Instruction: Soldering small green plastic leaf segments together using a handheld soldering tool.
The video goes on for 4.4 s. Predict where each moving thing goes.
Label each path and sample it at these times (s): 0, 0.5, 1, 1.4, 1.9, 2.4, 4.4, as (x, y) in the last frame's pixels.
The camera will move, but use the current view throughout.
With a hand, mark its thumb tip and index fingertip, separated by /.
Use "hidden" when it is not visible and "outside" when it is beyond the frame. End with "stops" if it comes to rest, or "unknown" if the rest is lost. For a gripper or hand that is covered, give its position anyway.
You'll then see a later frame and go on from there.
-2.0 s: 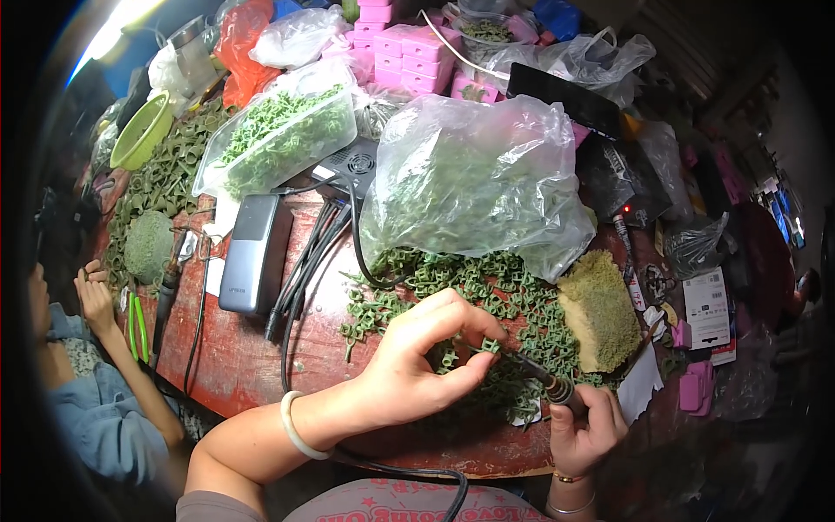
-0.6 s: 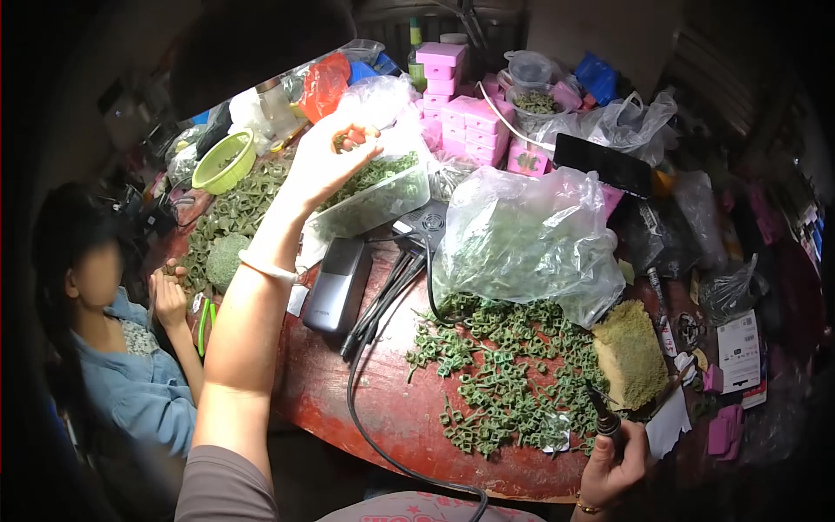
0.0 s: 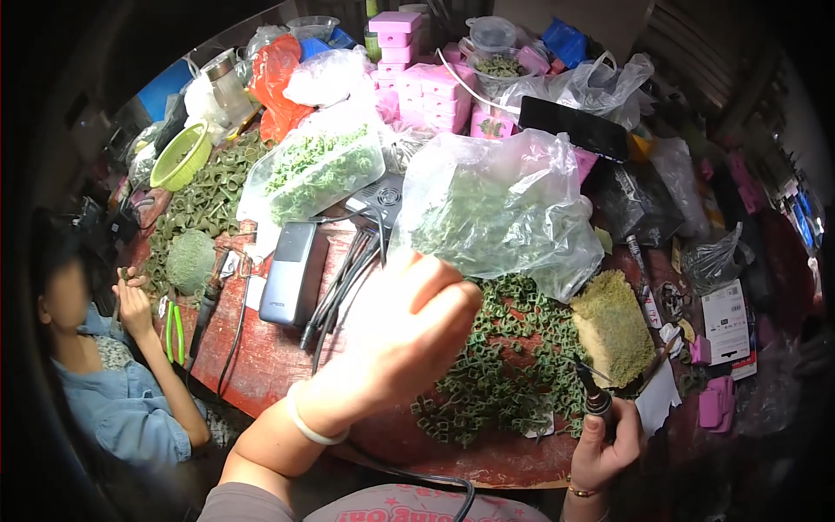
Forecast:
black soldering iron: (598, 401) (591, 403) (626, 384) (639, 381) (563, 352) (564, 376) (569, 391)
small green plastic leaf segment: hidden hidden hidden (521, 346) (534, 371) (509, 372) (498, 345)
left hand: (460, 314)/(466, 304) (422, 329)/(425, 320) (474, 329)/(467, 321) (490, 349)/(490, 343) (500, 382)/(500, 371) (497, 383)/(503, 362) (496, 359)/(500, 333)
right hand: (581, 414)/(599, 409) (571, 417)/(596, 405) (620, 396)/(637, 401) (624, 399)/(636, 401) (536, 379)/(558, 360) (555, 395)/(581, 374) (553, 406)/(584, 398)

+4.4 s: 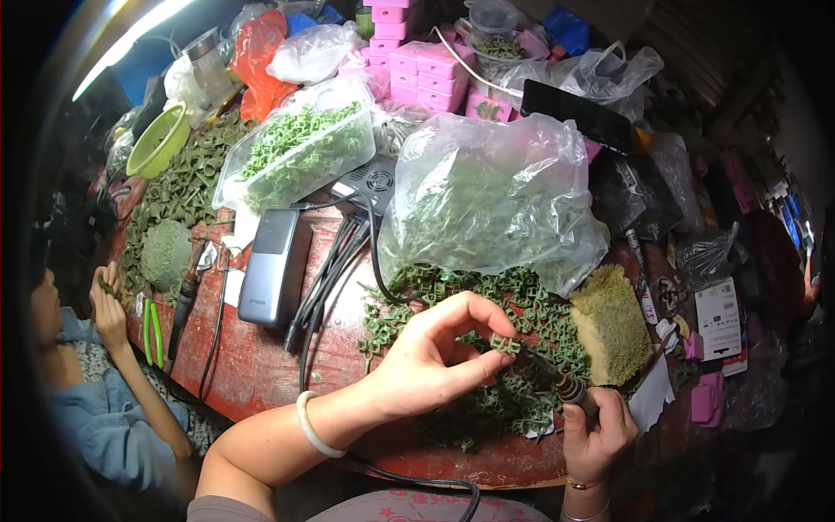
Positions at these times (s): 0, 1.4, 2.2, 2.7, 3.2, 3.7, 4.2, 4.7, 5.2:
black soldering iron: (571, 389) (625, 384) (561, 385) (626, 372) (629, 360) (630, 363) (622, 359) stops
left hand: (502, 360)/(506, 332) (496, 357)/(505, 332) (512, 389)/(525, 370) (347, 517)/(356, 504) (368, 494)/(360, 489) (370, 494)/(368, 490) (349, 483)/(344, 471) (421, 475)/(424, 469) (409, 493)/(411, 487)
right hand: (557, 405)/(586, 396) (615, 395)/(633, 397) (541, 396)/(558, 396) (598, 367)/(600, 382) (593, 365)/(595, 388) (597, 365)/(597, 392) (591, 363)/(591, 383) (596, 360)/(596, 370) (574, 365)/(578, 355)

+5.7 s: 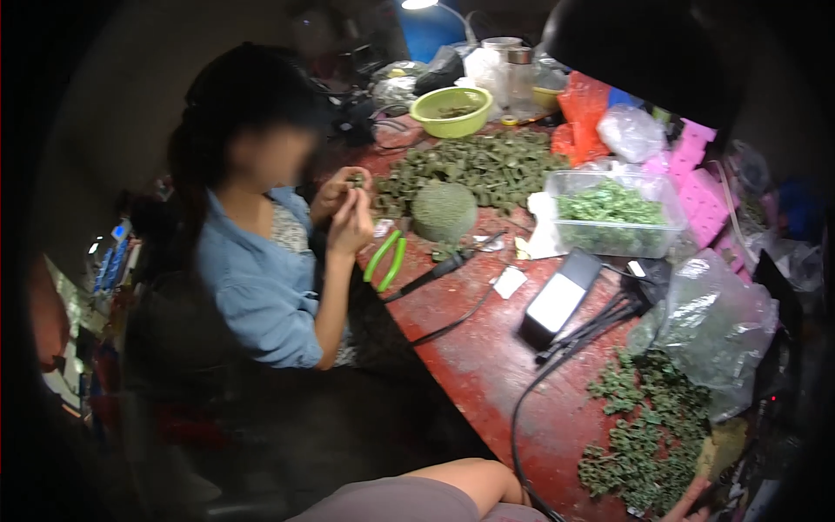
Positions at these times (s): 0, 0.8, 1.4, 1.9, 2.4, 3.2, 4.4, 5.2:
black soldering iron: (708, 496) (705, 479) (706, 481) (700, 491) (694, 479) (722, 517) (674, 512) (662, 495)
left hand: (482, 507)/(482, 502) (402, 489)/(405, 487) (409, 488)/(405, 489) (531, 450)/(531, 440) (655, 482)/(684, 447) (673, 455)/(681, 443) (653, 440)/(668, 423) (648, 444)/(663, 430)
right hand: (696, 485)/(697, 486) (697, 470)/(680, 489) (687, 479)/(683, 490) (682, 485)/(680, 496) (665, 482)/(666, 483) outside (666, 511)/(678, 511) (649, 497)/(665, 501)

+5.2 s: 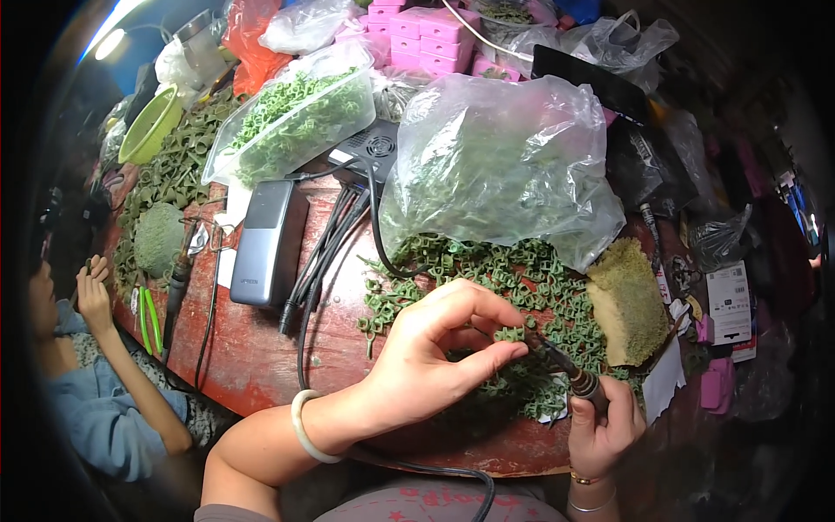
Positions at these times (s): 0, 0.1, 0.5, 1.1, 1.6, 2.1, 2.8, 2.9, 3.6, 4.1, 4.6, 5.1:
black soldering iron: (583, 384) (586, 384) (583, 383) (578, 380) (611, 381) (662, 363) (654, 368) (677, 361) (583, 387) (575, 384) (608, 306) (617, 307)
left hand: (505, 351)/(515, 325) (505, 352)/(515, 326) (503, 352)/(508, 323) (505, 352)/(509, 325) (511, 348)/(507, 319) (503, 345)/(510, 315) (512, 351)/(520, 321) (512, 351)/(522, 321) (504, 352)/(524, 321) (505, 354)/(524, 324) (499, 325)/(500, 322) (503, 331)/(477, 357)
right hand: (564, 398)/(594, 384) (564, 398)/(595, 385) (562, 396)/(594, 384) (559, 394)/(593, 383) (600, 390)/(623, 383) (662, 372)/(675, 373) (645, 375)/(660, 374) (663, 369)/(676, 370) (562, 399)/(593, 385) (555, 397)/(588, 384) (570, 341)/(596, 333) (586, 345)/(608, 332)

